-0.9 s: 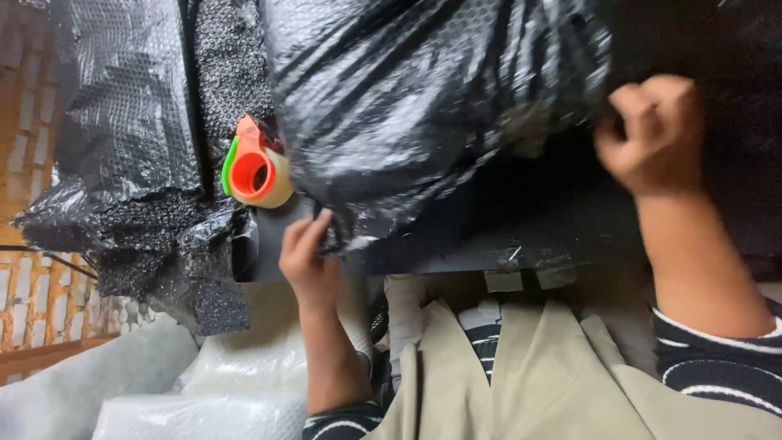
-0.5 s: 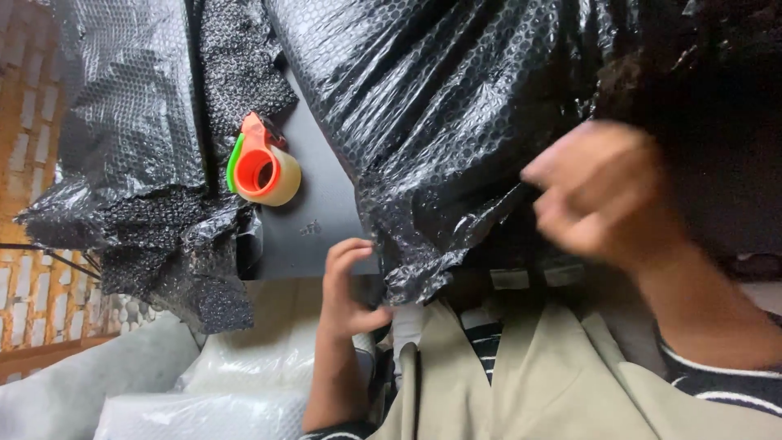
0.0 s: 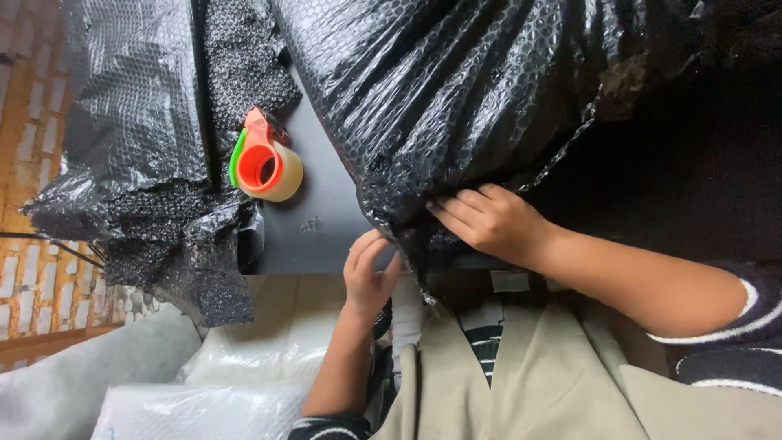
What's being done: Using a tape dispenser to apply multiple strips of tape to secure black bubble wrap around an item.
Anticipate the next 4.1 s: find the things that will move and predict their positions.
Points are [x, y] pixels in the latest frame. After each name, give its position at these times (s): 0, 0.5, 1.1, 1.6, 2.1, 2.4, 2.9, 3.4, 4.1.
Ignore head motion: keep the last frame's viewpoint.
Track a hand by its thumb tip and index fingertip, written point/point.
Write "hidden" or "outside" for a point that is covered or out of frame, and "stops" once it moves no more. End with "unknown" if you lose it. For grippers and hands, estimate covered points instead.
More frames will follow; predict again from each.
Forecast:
item wrapped in black bubble wrap: [458, 98] [461, 97] [458, 89] [461, 91] [459, 95] [453, 100] [450, 101] [452, 94] [450, 82]
strip of clear tape: [510, 280] [510, 280] [510, 280] [510, 280] [510, 280] [510, 280] [506, 272] [501, 245] [424, 182]
left hand: [396, 248]/[387, 238] [428, 242]/[431, 224] [429, 218]/[441, 205] [406, 212]/[413, 205] [414, 202]/[420, 201] [412, 205]/[415, 209] [411, 198]/[419, 203] stops
right hand: [443, 211]/[440, 214] [459, 217]/[477, 234] [442, 200]/[449, 204] [454, 179]/[465, 182] [453, 200]/[450, 177] [512, 238]/[507, 222] [515, 261]/[525, 267] [512, 234]/[508, 240] [446, 207]/[438, 192]

